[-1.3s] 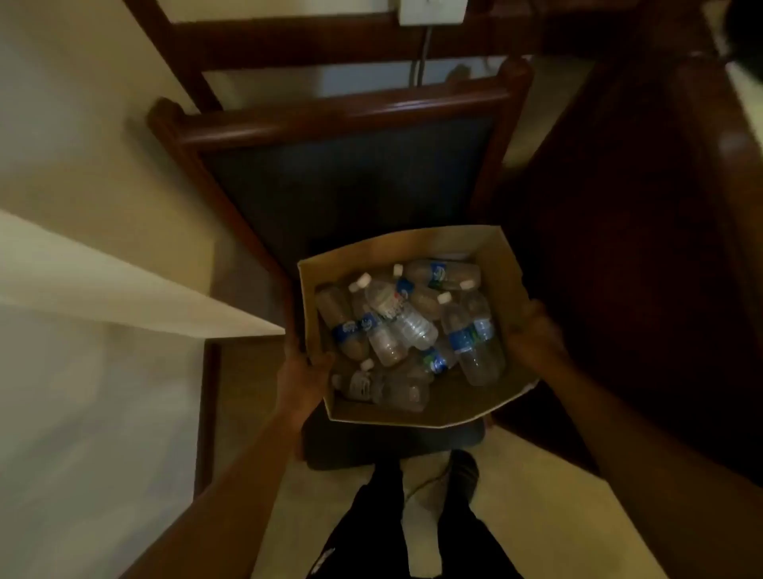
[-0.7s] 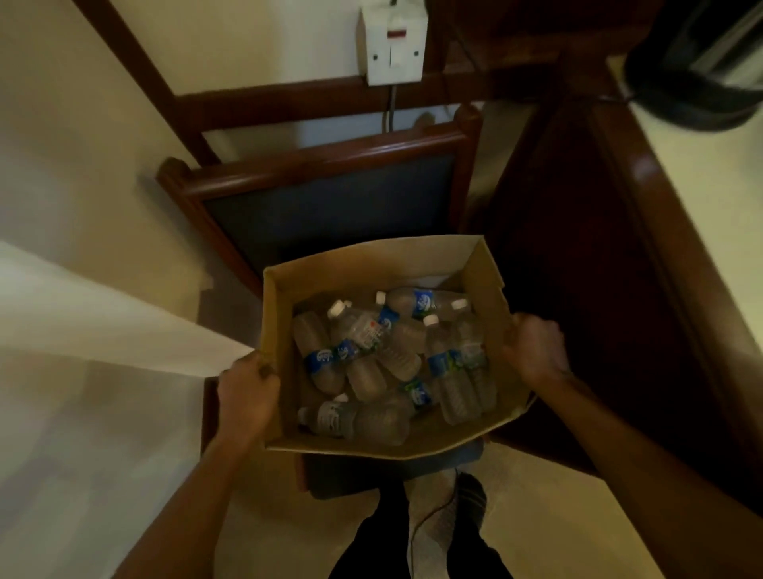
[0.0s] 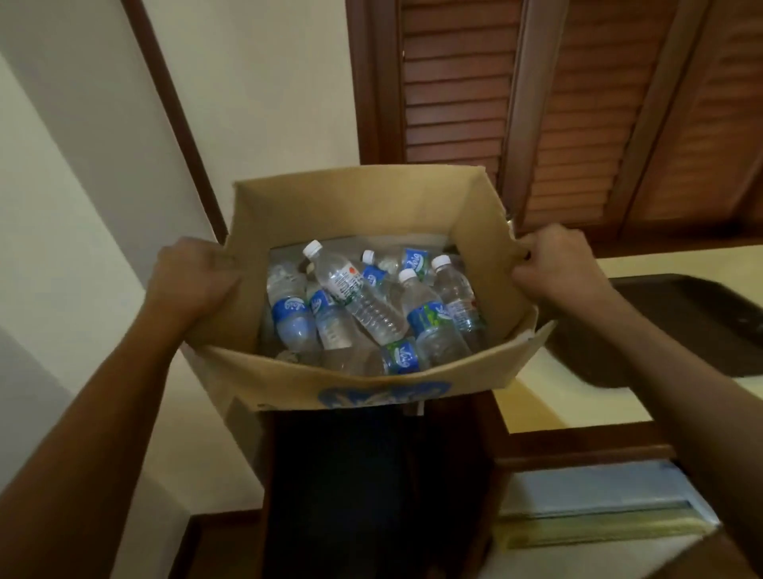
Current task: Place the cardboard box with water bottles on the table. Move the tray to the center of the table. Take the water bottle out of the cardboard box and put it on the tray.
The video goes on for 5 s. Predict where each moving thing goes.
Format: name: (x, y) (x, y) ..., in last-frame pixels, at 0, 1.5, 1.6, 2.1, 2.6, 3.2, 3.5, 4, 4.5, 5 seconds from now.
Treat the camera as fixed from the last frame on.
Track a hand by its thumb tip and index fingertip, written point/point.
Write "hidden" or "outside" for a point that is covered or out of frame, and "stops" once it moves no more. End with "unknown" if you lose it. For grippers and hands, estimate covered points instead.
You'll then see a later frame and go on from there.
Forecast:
cardboard box: (367, 290) outside outside outside outside stops
dark brown tray: (668, 328) (668, 328) (668, 328) (668, 328) (668, 328) (608, 335) (617, 328) (603, 304) stops
water bottle with white and red label: (358, 295) (358, 295) (358, 295) (358, 295) (358, 295) (358, 295) (358, 295) (358, 295) outside outside
water bottle with blue label: (432, 320) (432, 320) (432, 320) (432, 320) (432, 320) (432, 320) (432, 320) (432, 320) (432, 320) outside
left hand: (235, 268)/(236, 270) outside outside outside outside (565, 346)/(544, 322) (570, 326)/(549, 304) outside outside outside
right hand: (517, 266)/(512, 268) outside outside outside outside outside/(747, 304) outside/(760, 295) outside outside outside

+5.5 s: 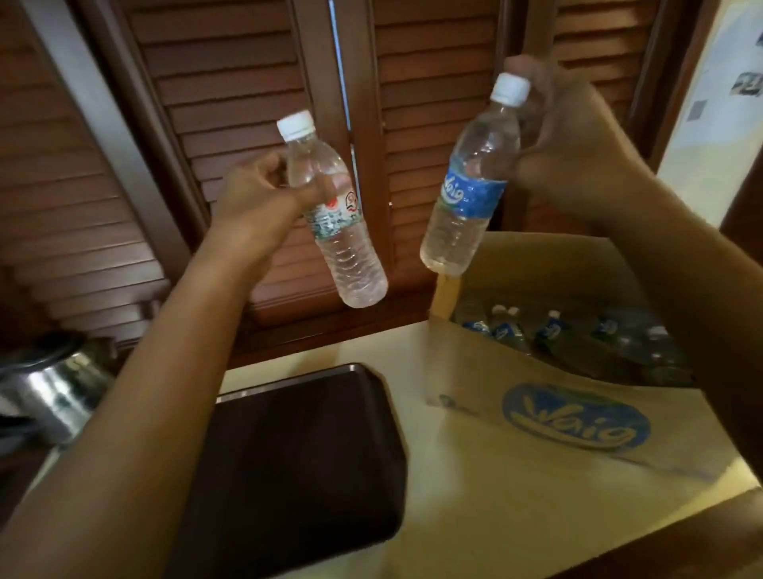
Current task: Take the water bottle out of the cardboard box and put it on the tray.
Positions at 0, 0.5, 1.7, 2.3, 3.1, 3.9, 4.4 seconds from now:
water bottle with white and red label: (337, 215) (103, 397) hidden hidden hidden (147, 412) (147, 412)
water bottle with blue label: (473, 179) (202, 378) (205, 398) stops
water bottle with blue and green label: (507, 345) (507, 345) (507, 345) (507, 345) (525, 329) (253, 348) (263, 392)
water bottle with blue and green label: (560, 337) (560, 337) (560, 337) (560, 337) (589, 316) (317, 347) (309, 382)
left hand: (343, 185)/(324, 161) (129, 381)/(102, 359) (134, 332)/(88, 301) (539, 285)/(526, 284) (538, 317)/(512, 326) (276, 386)/(240, 358) (281, 422)/(261, 397)
right hand: (469, 166)/(498, 84) (188, 382)/(176, 312) (278, 373)/(287, 335) (561, 309)/(560, 303) (573, 311)/(578, 305) (308, 369)/(328, 324) (305, 407)/(324, 363)

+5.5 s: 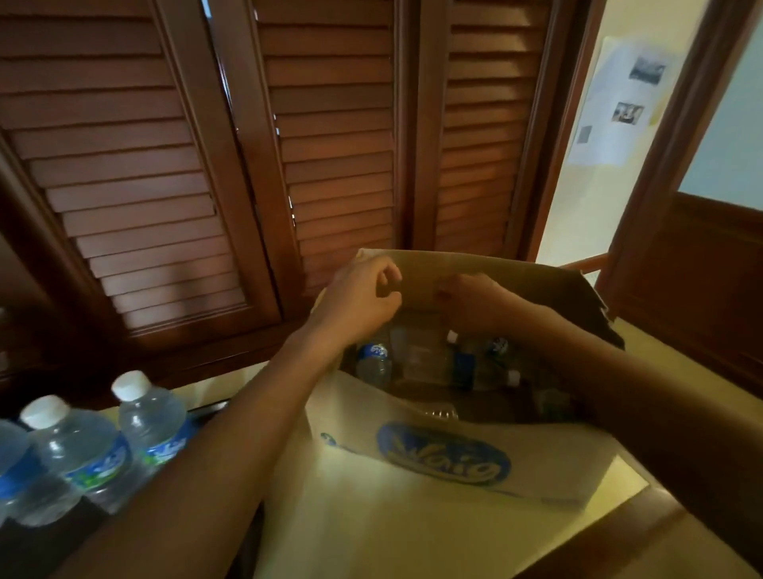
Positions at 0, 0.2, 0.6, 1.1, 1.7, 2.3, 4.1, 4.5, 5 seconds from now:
water bottle with blue and green label: (373, 362) (373, 362) (378, 357) (386, 297) outside outside hidden hidden hidden
water bottle with blue and green label: (455, 370) (455, 370) (512, 326) (567, 260) outside outside hidden hidden hidden
water bottle with white label: hidden (424, 408) (424, 408) (424, 408) (424, 408) (424, 408) (424, 408) (413, 420) (418, 341)
water bottle with blue and green label: (498, 351) (498, 351) (498, 351) (498, 351) hidden hidden (499, 350) (494, 351) (485, 309)
left hand: (400, 294)/(400, 280) (396, 312)/(387, 314) (396, 354)/(364, 331) (388, 285)/(363, 251) outside outside (436, 398)/(428, 378) (376, 430)/(396, 401) (413, 344)/(397, 327)
right hand: (440, 313)/(436, 309) (468, 351)/(458, 332) (473, 372)/(466, 352) (464, 286)/(468, 250) (59, 309)/(102, 259) outside (492, 356)/(484, 339) (488, 354)/(484, 338) (478, 301)/(475, 281)

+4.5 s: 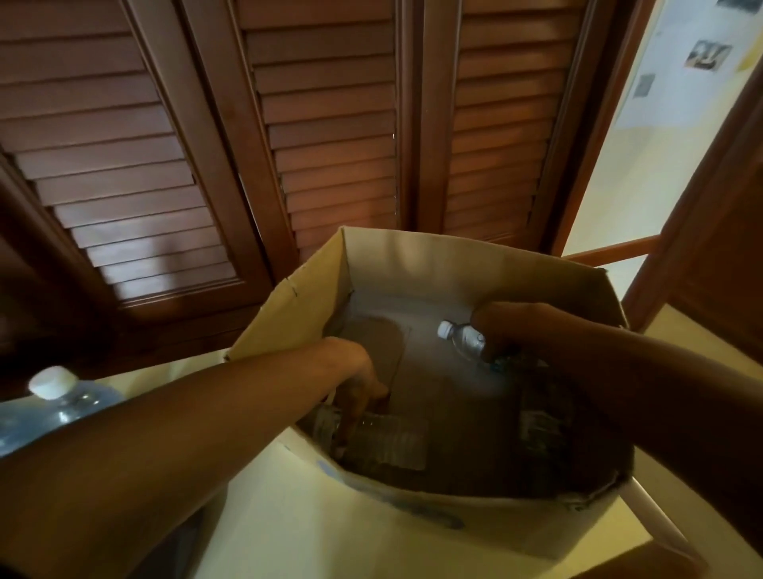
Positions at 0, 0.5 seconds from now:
water bottle with white label: (370, 438) (356, 362)
water bottle with blue and green label: (491, 352) (480, 311)
left hand: (338, 437)/(373, 401) (376, 351)/(365, 326)
right hand: (482, 358)/(481, 337) (469, 300)/(470, 274)

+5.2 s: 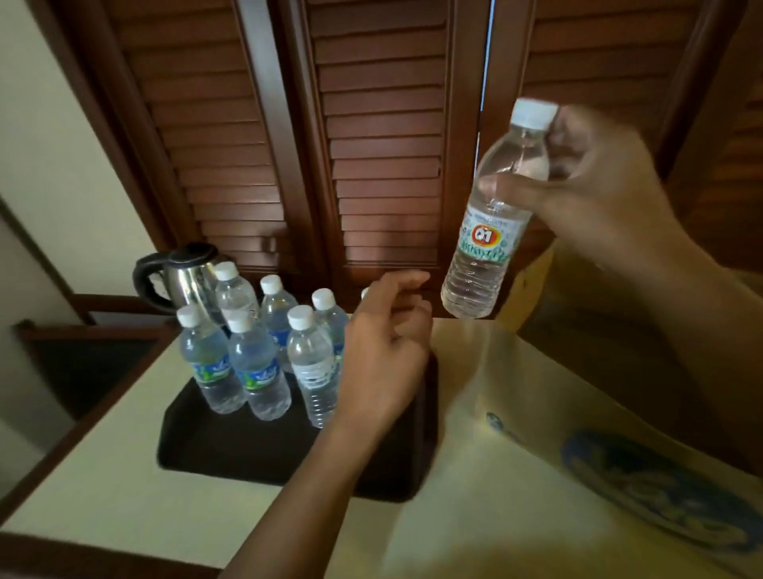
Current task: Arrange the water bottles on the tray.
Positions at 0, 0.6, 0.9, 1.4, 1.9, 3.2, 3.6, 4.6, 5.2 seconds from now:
water bottle with white and red label: (238, 304) (238, 304) (238, 304) (238, 304) (238, 304) (238, 304) (238, 304) (238, 304) (219, 309)
water bottle with blue label: (279, 316) (279, 316) (279, 316) (279, 316) (254, 308) (11, 303) stops
water bottle with blue and green label: (211, 362) (211, 362) (211, 362) (211, 362) (211, 362) (211, 362) (223, 351) (225, 370) (228, 370)
water bottle with red 01 logo: (495, 215) (170, 323) (183, 396) (172, 396) (172, 396) (167, 370) (176, 370) (177, 357) (176, 357)
left hand: (419, 302)/(427, 274) (139, 322)/(138, 308) (158, 341)/(155, 318) (166, 373)/(164, 339) (191, 360)/(206, 325) (179, 377)/(176, 329) (185, 376)/(179, 339) (191, 350)/(177, 320) (182, 340)/(178, 314)
right hand: (484, 182)/(511, 136) (150, 295)/(189, 244) (154, 392)/(181, 341) (124, 368)/(170, 315) (271, 295)/(269, 281) (249, 359)/(254, 330) (202, 324)/(203, 303) (188, 341)/(215, 322) (213, 281)/(209, 268)

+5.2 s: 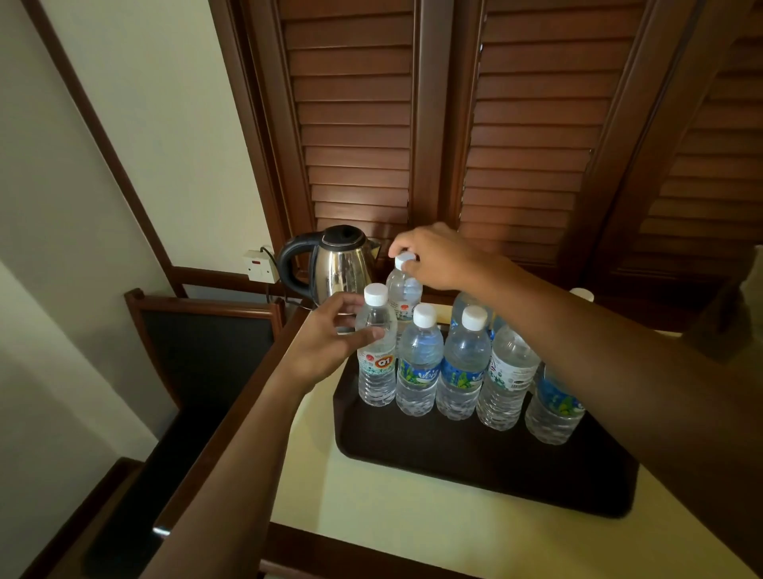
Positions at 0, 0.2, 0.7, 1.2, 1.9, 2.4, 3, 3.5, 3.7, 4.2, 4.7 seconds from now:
water bottle with blue label: (467, 308) (467, 308) (467, 308) (467, 308) (467, 308) (471, 305) (473, 303) (441, 306) stops
water bottle with blue and green label: (525, 310) (525, 310) (525, 310) (525, 310) (525, 310) (525, 310) (525, 310) (525, 310) (525, 310) (516, 310) (503, 312)
left hand: (381, 329)/(369, 301) (373, 331)/(373, 303) (373, 328)/(377, 301) (373, 269)/(374, 257) (422, 274)/(430, 245) (425, 326)/(434, 304) (412, 279)/(410, 246) (407, 280)/(409, 257) (417, 271)/(416, 240) (436, 291)/(449, 279) (443, 292)/(455, 272)
right hand: (402, 269)/(391, 255) (390, 265)/(394, 258) (388, 271)/(390, 256) (459, 332)/(456, 307) (470, 338)/(454, 322) (457, 334)/(469, 327) (469, 290)/(466, 279) (449, 296)/(429, 280) (466, 290)/(458, 254) (494, 291)/(494, 291) (480, 291)/(476, 287)

